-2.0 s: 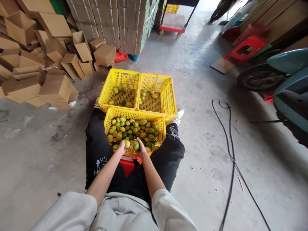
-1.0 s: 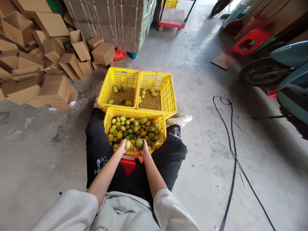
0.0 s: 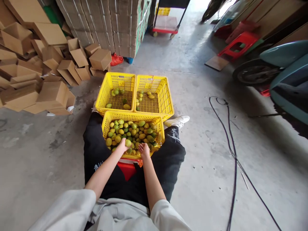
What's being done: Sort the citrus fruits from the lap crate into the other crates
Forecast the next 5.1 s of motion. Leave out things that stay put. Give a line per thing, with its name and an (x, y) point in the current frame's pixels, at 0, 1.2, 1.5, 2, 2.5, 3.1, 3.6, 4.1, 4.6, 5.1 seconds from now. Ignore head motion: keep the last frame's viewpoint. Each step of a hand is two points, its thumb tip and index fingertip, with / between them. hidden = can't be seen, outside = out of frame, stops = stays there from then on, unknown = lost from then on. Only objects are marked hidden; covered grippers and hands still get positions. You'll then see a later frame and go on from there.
small yellow-green citrus fruit: (128, 143) hidden hidden hidden hidden hidden hidden (121, 144) (117, 142) (111, 139)
large green-yellow citrus fruit: hidden hidden hidden hidden hidden (139, 135) (140, 137) (138, 140) (141, 147) (143, 144)
left hand: (127, 136)/(128, 136) (133, 150)/(132, 148) (133, 153)/(132, 151) (128, 153)/(126, 149) (131, 149)/(130, 146) (135, 146)/(137, 143) (133, 147)/(133, 143) (122, 139)/(123, 140) (119, 137)/(118, 138) (113, 134)/(112, 135)
right hand: (141, 142)/(141, 142) (134, 142)/(135, 141) (139, 127)/(136, 126) (138, 126)/(136, 125) (137, 136)/(139, 134) (136, 136)/(139, 134) (136, 136)/(139, 137) (143, 135)/(140, 137) (143, 141)/(142, 141) (143, 139)/(143, 139)

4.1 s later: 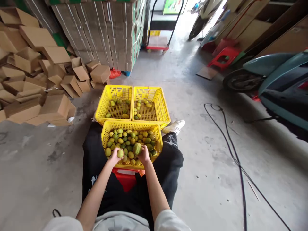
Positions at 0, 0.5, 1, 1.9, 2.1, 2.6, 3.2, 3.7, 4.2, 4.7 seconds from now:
small yellow-green citrus fruit: (120, 153) (116, 151) (110, 148) (116, 148) stops
large green-yellow citrus fruit: (137, 149) (141, 156) (142, 153) (138, 152) (138, 151) (139, 152) (138, 154) (139, 151) (140, 152) (141, 149)
left hand: (122, 148)/(122, 149) (118, 146)/(117, 147) (112, 144)/(111, 144) (116, 144)/(117, 144) (116, 145)/(117, 144) (116, 145)/(118, 145) (121, 145)/(119, 146) (121, 146)/(119, 147) (118, 145)/(119, 145) (119, 145)/(120, 145)
right hand: (142, 143)/(139, 145) (142, 150)/(141, 149) (142, 148)/(142, 148) (140, 148)/(139, 148) (141, 149)/(139, 148) (141, 149)/(140, 148) (139, 149)/(139, 149) (143, 149)/(140, 148) (142, 148)/(141, 147) (145, 147)/(143, 145)

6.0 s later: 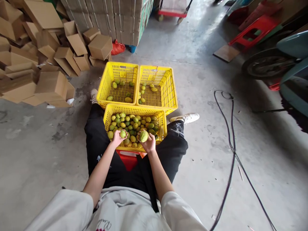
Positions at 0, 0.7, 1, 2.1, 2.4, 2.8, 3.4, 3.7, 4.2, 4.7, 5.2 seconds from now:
left hand: (122, 131)/(124, 130) (124, 131)/(125, 131) (128, 133)/(124, 132) (125, 130)/(124, 131) (126, 130)/(123, 131) (125, 131)/(125, 132) (128, 133)/(125, 133) (124, 130)/(125, 131) (126, 132)/(125, 131) (130, 136)/(126, 134) (126, 130)/(126, 131)

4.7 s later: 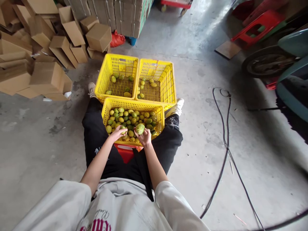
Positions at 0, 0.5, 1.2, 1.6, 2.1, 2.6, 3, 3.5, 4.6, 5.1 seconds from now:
small yellow-green citrus fruit: (124, 132) (123, 127) (119, 126) (120, 129) (123, 129) (122, 130) (123, 130) stops
left hand: (128, 129)/(124, 128) (125, 124)/(124, 125) (120, 122)/(120, 123) (123, 123)/(121, 126) (125, 126)/(123, 126) (124, 126)/(124, 126) (127, 126)/(125, 128) (123, 125)/(125, 124) (128, 127)/(125, 128) (127, 126)/(125, 127)

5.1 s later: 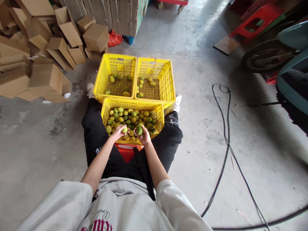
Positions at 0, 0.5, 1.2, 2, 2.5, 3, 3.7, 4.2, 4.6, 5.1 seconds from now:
right hand: (141, 126)/(141, 126) (145, 127)/(144, 126) (144, 128)/(142, 126) (141, 128)/(140, 127) (142, 129)/(142, 128) (139, 127)/(138, 127) (142, 127)/(141, 128) (147, 127)/(143, 126) (146, 127)/(143, 126) (148, 126)/(142, 127)

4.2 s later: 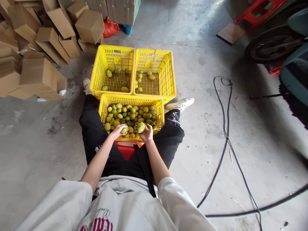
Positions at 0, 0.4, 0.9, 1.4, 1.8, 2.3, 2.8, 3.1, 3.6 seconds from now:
left hand: (128, 126)/(127, 127) (127, 125)/(126, 128) (126, 123)/(125, 128) (128, 123)/(125, 126) (126, 123)/(125, 124) (123, 125)/(123, 124) stops
right hand: (147, 124)/(143, 123) (146, 124)/(142, 123) (148, 123)/(142, 124) (147, 125)/(144, 123) (142, 124)/(141, 123) (145, 124)/(142, 124) (140, 125)/(139, 124) stops

